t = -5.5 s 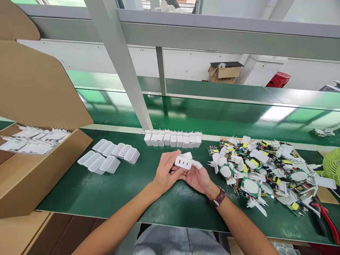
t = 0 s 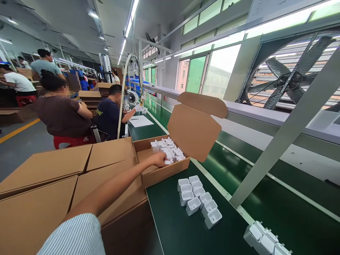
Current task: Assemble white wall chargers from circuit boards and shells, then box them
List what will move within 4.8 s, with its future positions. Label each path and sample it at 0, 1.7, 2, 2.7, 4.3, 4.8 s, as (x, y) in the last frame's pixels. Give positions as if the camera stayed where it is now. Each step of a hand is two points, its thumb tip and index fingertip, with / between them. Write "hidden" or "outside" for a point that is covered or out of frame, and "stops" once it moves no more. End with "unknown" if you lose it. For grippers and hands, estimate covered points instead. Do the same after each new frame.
first bunch of white chargers: hidden (156, 149) (166, 160) hidden hidden hidden

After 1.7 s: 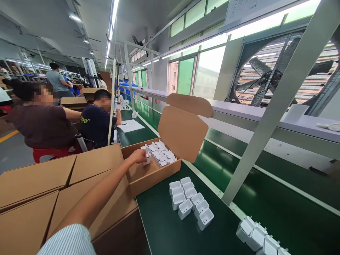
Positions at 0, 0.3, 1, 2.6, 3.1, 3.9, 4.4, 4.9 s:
first bunch of white chargers: (147, 154) (158, 164) hidden hidden hidden hidden hidden hidden
left hand: (150, 160)/(148, 159) (160, 172)/(160, 171) unknown

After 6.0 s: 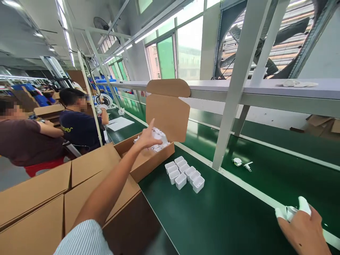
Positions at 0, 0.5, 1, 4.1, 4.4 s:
third bunch of white chargers: (151, 144) (143, 149) hidden hidden hidden
left hand: (162, 144)/(154, 122) (153, 154)/(143, 141) (182, 137)/(179, 131) (152, 149)/(146, 143) (172, 161)/(170, 157)

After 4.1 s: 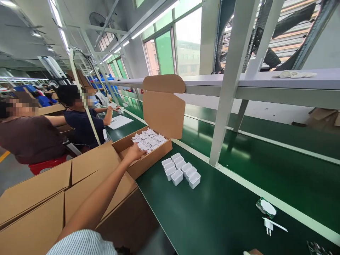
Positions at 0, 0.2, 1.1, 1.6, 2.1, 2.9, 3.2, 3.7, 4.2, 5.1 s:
white charger shell: (177, 177) (177, 177) (240, 198) (236, 203) (239, 204) (239, 206) (240, 207) (241, 208) (250, 217) (249, 213)
circuit board with white plug cap: (267, 210) (267, 210) (256, 218) (259, 220) (255, 214) (252, 212) (251, 212) (252, 212) (255, 219) hidden
left hand: (149, 147)/(143, 141) (168, 158)/(166, 155) (235, 208)/(237, 208) (238, 217)/(242, 190) (239, 213)/(247, 189) (240, 216)/(248, 191) (241, 217)/(249, 192) (242, 219)/(249, 192) (244, 227)/(255, 202) (248, 222)/(246, 188)

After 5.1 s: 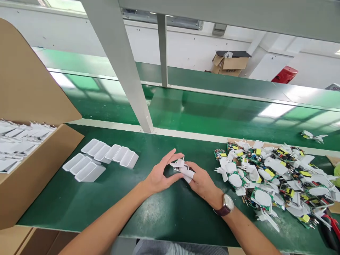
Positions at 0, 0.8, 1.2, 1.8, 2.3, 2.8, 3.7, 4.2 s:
white charger shell: (181, 168) (181, 170) (184, 171) (186, 168) (183, 173) (186, 171) (174, 144) (173, 141)
left hand: (181, 176)/(174, 150) (176, 167)/(174, 153) (186, 184)/(179, 157) (174, 163)/(177, 151) (181, 184)/(183, 182) (191, 182)/(190, 174) (178, 151)/(174, 146) (175, 148)/(174, 138)
right hand: (186, 176)/(179, 167) (185, 178)/(183, 165) (189, 166)/(183, 166) (185, 176)/(189, 163) (178, 182)/(182, 160) (182, 181)/(184, 158) (185, 179)/(191, 156) (187, 181)/(187, 162)

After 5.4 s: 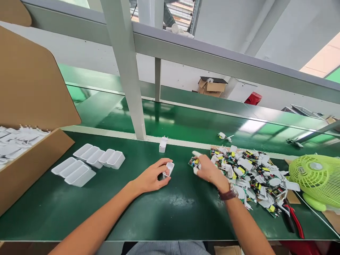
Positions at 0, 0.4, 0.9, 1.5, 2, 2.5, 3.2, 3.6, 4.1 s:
white charger shell: (168, 169) (168, 169) (167, 167) (168, 167) (168, 167) (168, 167) (174, 175) (168, 171) (170, 171)
circuit board with white plug cap: (194, 163) (183, 173) (176, 168) (176, 167) (176, 167) (176, 166) (176, 178) (168, 172) (168, 167)
circuit board with white plug cap: (223, 136) (223, 136) (223, 136) (223, 136) (223, 136) (223, 136) (223, 136) (186, 133) (195, 158)
left hand: (168, 178)/(167, 177) (169, 178)/(170, 160) (170, 174)/(170, 154) (170, 174)/(171, 154) (171, 174)/(170, 154) (171, 175)/(170, 154) (171, 185)/(174, 159) (163, 179)/(169, 159) (165, 167)/(169, 156)
right hand: (198, 167)/(194, 157) (188, 178)/(185, 166) (182, 176)/(178, 160) (182, 174)/(180, 154) (182, 175)/(179, 154) (182, 174)/(180, 153) (190, 144)/(188, 136) (191, 139)/(193, 137) (173, 183)/(170, 172)

